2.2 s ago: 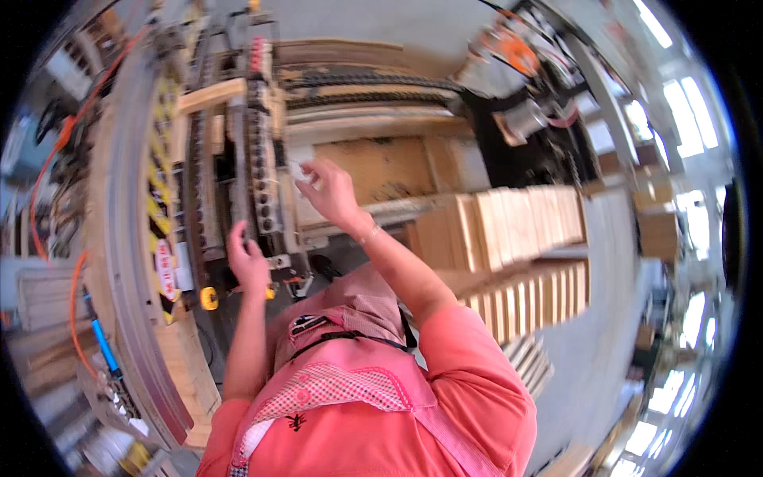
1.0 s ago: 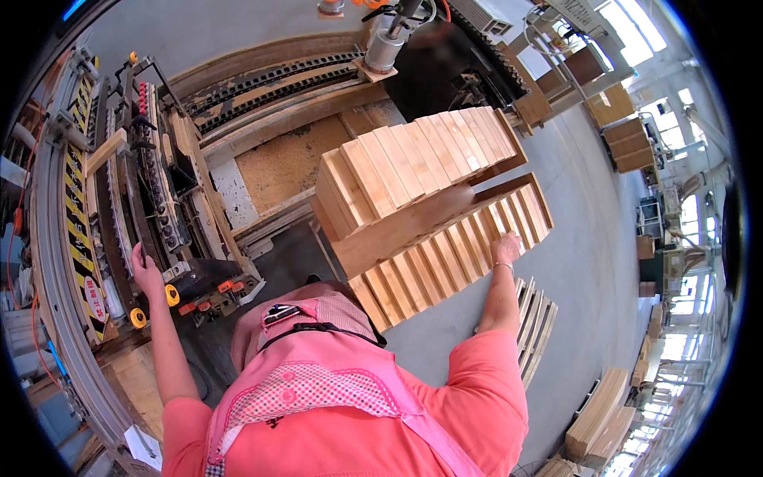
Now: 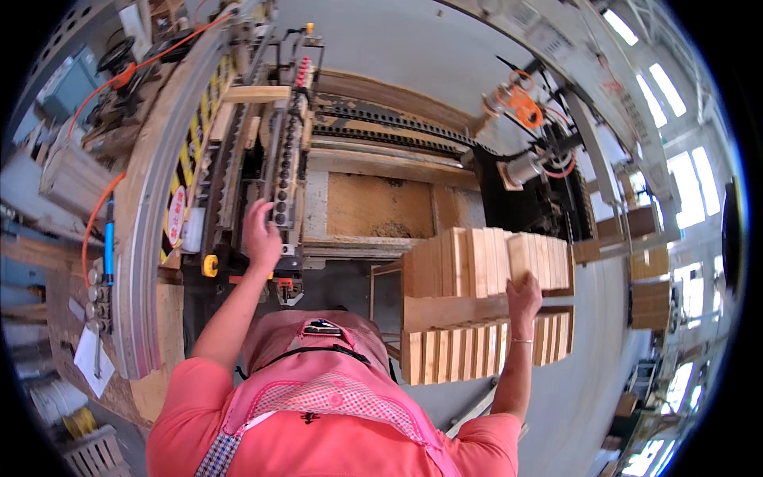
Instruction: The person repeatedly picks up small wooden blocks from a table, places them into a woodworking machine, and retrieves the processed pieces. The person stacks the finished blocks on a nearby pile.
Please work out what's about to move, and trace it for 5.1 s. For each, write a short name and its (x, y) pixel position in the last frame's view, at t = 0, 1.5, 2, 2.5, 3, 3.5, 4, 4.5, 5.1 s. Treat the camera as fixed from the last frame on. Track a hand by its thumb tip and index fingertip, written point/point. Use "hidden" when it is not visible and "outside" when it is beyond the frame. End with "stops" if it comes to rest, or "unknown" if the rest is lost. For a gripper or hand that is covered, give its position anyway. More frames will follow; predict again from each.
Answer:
small wooden block: (256, 94) (269, 96) (261, 180) (255, 201) (254, 196) (253, 194) (250, 189) stops
small wooden block: (520, 259) (273, 89) (261, 149) (252, 98) (252, 98) (248, 98) stops
left hand: (268, 224)/(269, 206) (279, 208)/(265, 192) (283, 188)/(270, 180) (275, 212)/(265, 202) stops
right hand: (510, 283)/(524, 271) (297, 104)/(297, 93) (296, 157)/(293, 146) (276, 108)/(278, 97) (266, 110)/(274, 98) (262, 109)/(270, 97) stops

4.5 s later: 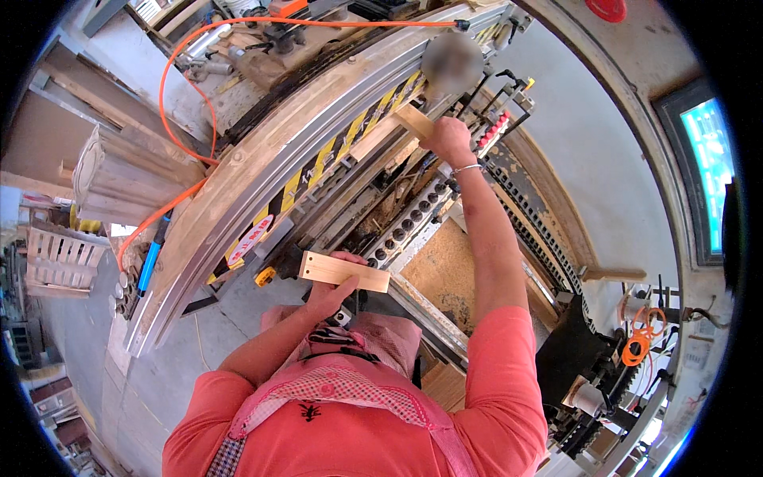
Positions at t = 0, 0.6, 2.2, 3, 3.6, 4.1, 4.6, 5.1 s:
small wooden block: (345, 273) (345, 273) (290, 307) (131, 316) (138, 311) (139, 312) (139, 312) hidden
small wooden block: (418, 124) (417, 123) (417, 124) hidden hidden hidden (433, 139) (423, 128)
left hand: (357, 279)/(355, 261) (357, 279)/(357, 262) (333, 292)/(327, 273) (148, 302)/(150, 301) (154, 296)/(157, 294) (163, 290)/(161, 288) (222, 304)/(226, 295) (342, 289)/(348, 278)
right hand: (422, 144)/(439, 135) (421, 143)/(438, 134) (426, 134)/(442, 123) (416, 255)/(423, 248) (407, 289)/(412, 282) (415, 308)/(419, 307) (447, 207)/(459, 200) (431, 152)/(447, 142)

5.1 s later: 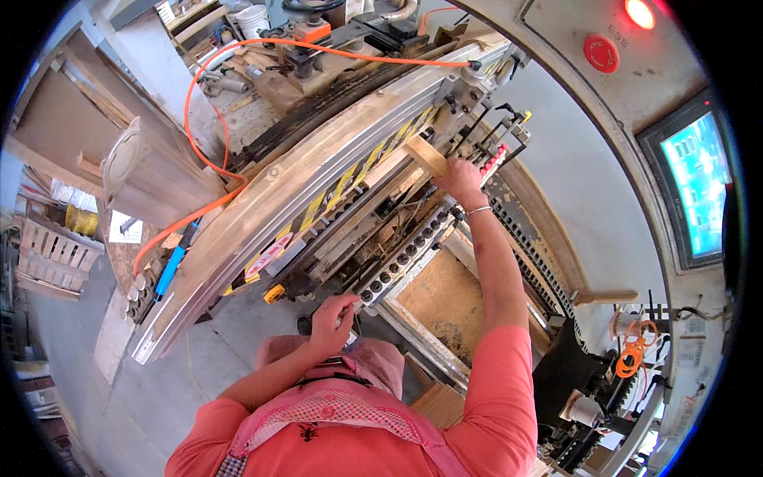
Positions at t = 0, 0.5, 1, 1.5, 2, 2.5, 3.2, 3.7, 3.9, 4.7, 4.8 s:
small wooden block: (429, 159) (435, 155) (432, 152) (432, 151) (432, 153) (431, 150) (445, 159) stops
left hand: (350, 308)/(356, 298) (349, 310)/(355, 299) (348, 312)/(354, 299) (348, 312)/(355, 298) (347, 312)/(353, 299) (346, 310)/(351, 298) (353, 304)/(360, 297) (359, 294)/(366, 288) (354, 282)/(363, 275) (345, 262)/(354, 254) (344, 261)/(353, 253)
right hand: (436, 181)/(450, 172) (442, 176)/(455, 168) (439, 173)/(452, 166) (435, 171)/(450, 163) (436, 171)/(452, 165) (436, 170)/(450, 164) (432, 192)/(452, 178) (413, 444)/(418, 445) outside outside outside

